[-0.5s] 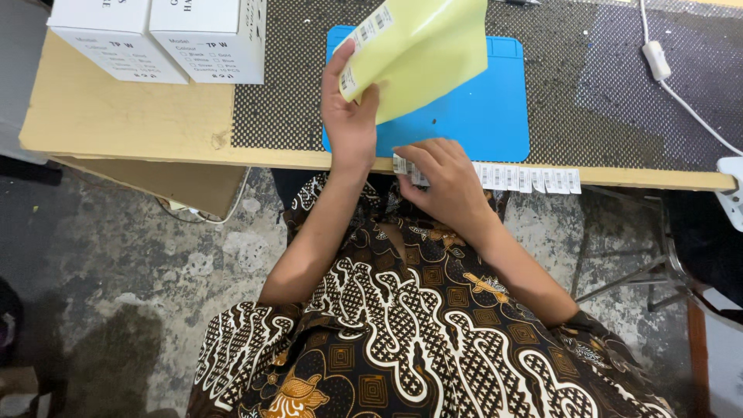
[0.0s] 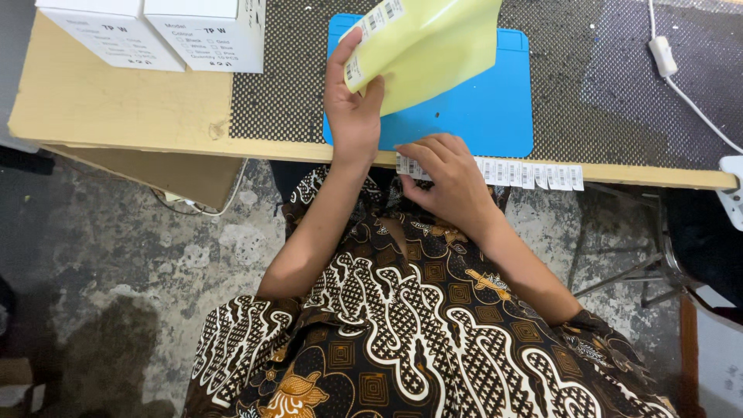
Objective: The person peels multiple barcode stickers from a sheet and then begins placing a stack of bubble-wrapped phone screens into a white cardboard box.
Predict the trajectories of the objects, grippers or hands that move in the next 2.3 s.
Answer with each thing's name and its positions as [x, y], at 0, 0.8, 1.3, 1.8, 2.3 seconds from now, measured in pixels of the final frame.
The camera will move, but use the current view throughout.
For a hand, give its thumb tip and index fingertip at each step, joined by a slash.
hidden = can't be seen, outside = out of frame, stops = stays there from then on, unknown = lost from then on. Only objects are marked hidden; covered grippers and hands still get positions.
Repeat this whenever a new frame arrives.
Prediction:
yellow sticker backing sheet: [425, 49] [438, 45] [493, 80] [505, 96] [406, 34]
white barcode sticker: [353, 72] [365, 74] [434, 115] [448, 133] [411, 150]
left hand: [380, 80]/[357, 43] [393, 86]/[375, 46] [450, 128]/[451, 85] [454, 127]/[474, 106] [363, 87]/[336, 30]
right hand: [406, 176]/[401, 157] [403, 197]/[397, 166] [440, 146]/[450, 136] [446, 149]/[448, 152] [418, 166]/[421, 141]

